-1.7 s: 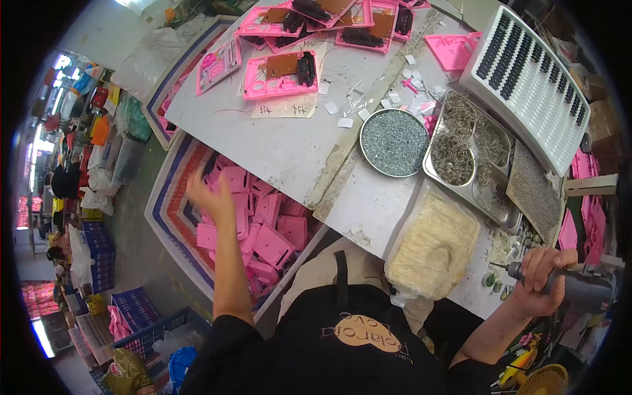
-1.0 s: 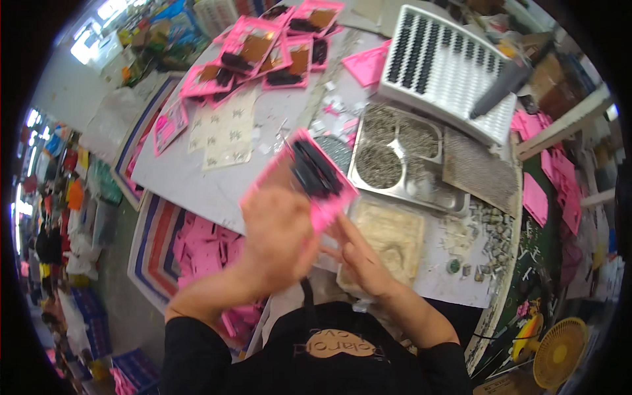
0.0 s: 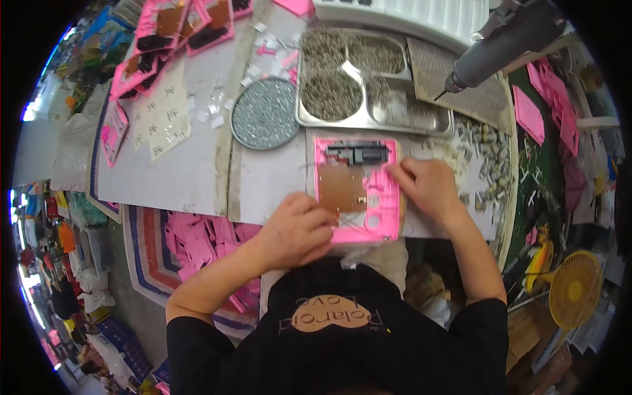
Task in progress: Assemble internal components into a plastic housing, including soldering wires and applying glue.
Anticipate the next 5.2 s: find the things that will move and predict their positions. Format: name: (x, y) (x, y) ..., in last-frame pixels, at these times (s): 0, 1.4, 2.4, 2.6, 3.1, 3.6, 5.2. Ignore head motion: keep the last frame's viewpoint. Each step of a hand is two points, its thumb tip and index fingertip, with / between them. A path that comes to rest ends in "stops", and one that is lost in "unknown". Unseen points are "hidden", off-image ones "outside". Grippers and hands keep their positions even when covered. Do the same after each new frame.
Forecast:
pink plastic housing with circuit board: (357, 190) (366, 185) (355, 196) (360, 203) (362, 193) (358, 192) (362, 184)
small round black component: hidden hidden hidden outside (413, 51) (381, 216) (371, 221)
left hand: (326, 246)/(324, 238) (325, 266)/(326, 260) (317, 248)/(319, 240) (321, 250)/(323, 243) (322, 246)/(325, 238) (318, 245)/(321, 238) (395, 99)/(397, 97)
right hand: (390, 170)/(406, 181) (338, 246)/(334, 231) outside outside outside (394, 215)/(391, 209) (446, 189)/(451, 174)

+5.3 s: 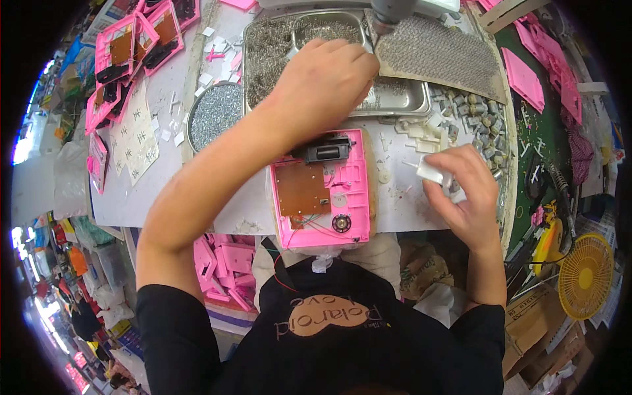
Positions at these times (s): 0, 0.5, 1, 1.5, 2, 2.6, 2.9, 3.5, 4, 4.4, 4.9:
white plastic button piece: (430, 172) (351, 243) (410, 240) (413, 233) (358, 203) (342, 199) (337, 197) (344, 199) stops
left hand: (359, 88)/(366, 77) (340, 241)/(347, 241) (357, 202)/(348, 198) (332, 177)/(329, 170) (309, 212)/(309, 207) (320, 216)/(320, 211) (320, 214)/(319, 211) (287, 183)/(282, 176) (312, 202)/(308, 197) (314, 204)/(311, 198) (323, 175)/(320, 147)
right hand: (426, 183)/(430, 162) (368, 250)/(356, 236) (402, 254)/(406, 228) (404, 244)/(408, 220) (370, 211)/(362, 198) (354, 209)/(348, 195) (351, 208)/(348, 195) (413, 101)/(413, 80) (364, 176)/(356, 166) (381, 212)/(376, 205) unknown

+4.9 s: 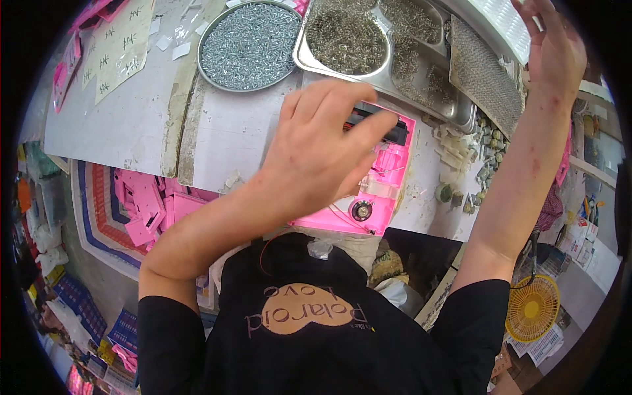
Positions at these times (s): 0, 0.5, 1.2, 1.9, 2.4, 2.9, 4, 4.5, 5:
gray electric screwdriver: hidden hidden (519, 163) (519, 131) (516, 165) (533, 125) (521, 225) (564, 238) (584, 150)
left hand: (366, 152)/(385, 124) (367, 140)/(382, 115) (365, 143)/(378, 117) (367, 141)/(377, 119) (366, 140)/(381, 111) (374, 159)/(369, 150) (361, 172)/(373, 160) (379, 170)/(374, 156) (355, 216)/(360, 214)

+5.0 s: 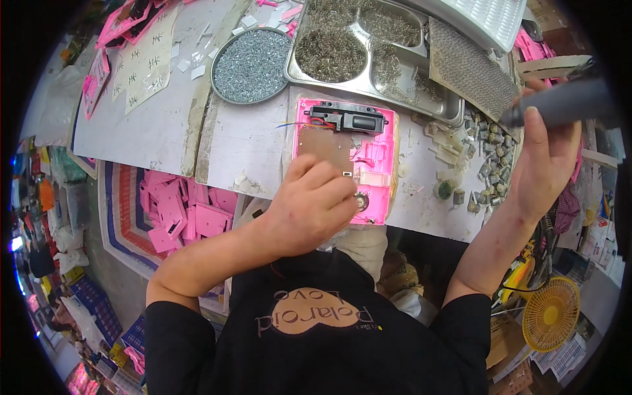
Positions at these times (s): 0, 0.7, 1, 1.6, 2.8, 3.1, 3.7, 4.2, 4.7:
pink plastic housing with circuit board: (344, 160) (331, 163) (326, 162) (331, 160) (339, 161) stops
small silver motor: hidden hidden hidden hidden (469, 159) (444, 210) (465, 222) (466, 217) (461, 200)
left hand: (348, 211)/(349, 208) (296, 144)/(292, 131) (310, 175)/(310, 166) (305, 161)/(307, 132) (394, 181)/(412, 150) (442, 225)/(414, 213) (415, 57)/(404, 51) (418, 60)/(407, 52) (423, 43)/(414, 37)
right hand: (527, 110)/(560, 87) (381, 168)/(380, 162) (343, 151)/(337, 137) (358, 159)/(358, 147) (466, 164)/(478, 161) (439, 220)/(460, 211) (475, 237)/(469, 233) (472, 235)/(472, 232) (454, 214)/(467, 190)

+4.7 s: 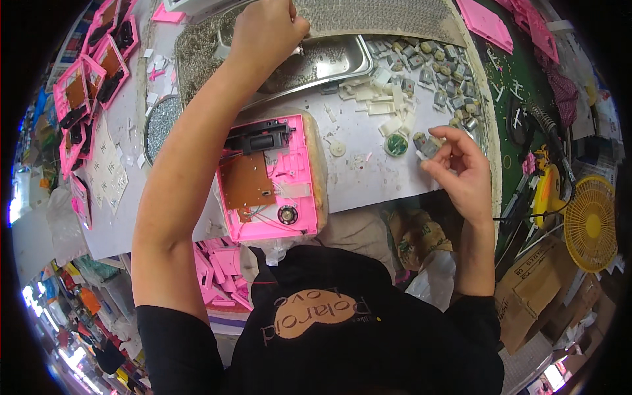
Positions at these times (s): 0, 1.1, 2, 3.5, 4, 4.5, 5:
small silver motor: (428, 146) (343, 206) (318, 224) (309, 154) (301, 156) hidden hidden
left hand: (295, 14)/(285, 15) (323, 229)/(314, 207) (301, 229)/(290, 228) (229, 169)/(217, 160) (247, 190)/(239, 187) (234, 194)/(213, 179) (267, 179)/(259, 160)
right hand: (425, 166)/(429, 133) (342, 228)/(325, 187) (323, 234)/(304, 224) (313, 163)/(307, 145) (311, 156)/(302, 142) (263, 159)/(258, 153) (289, 161)/(279, 155)

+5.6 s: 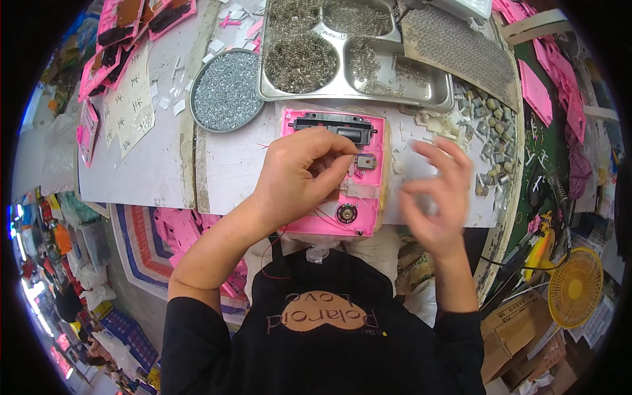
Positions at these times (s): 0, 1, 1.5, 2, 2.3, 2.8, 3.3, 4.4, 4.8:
black soldering iron: hidden (529, 233) (434, 224) (430, 222) (429, 222) (440, 221) (444, 220) (430, 206) (425, 212)
left hand: (347, 160)/(350, 153) (359, 168)/(362, 163) (356, 172)/(357, 168) (358, 173)/(357, 168) (355, 174)/(358, 167) (354, 172)/(359, 165) (354, 173)/(358, 164) (357, 164)/(362, 155) (357, 164)/(363, 156)
right hand: (406, 191)/(410, 188) (539, 255)/(539, 233) (425, 230)/(437, 217) (421, 229)/(433, 216) (420, 228)/(431, 215) (434, 229)/(447, 217) (436, 229)/(451, 215) (422, 215)/(432, 202) (415, 222)/(418, 215)

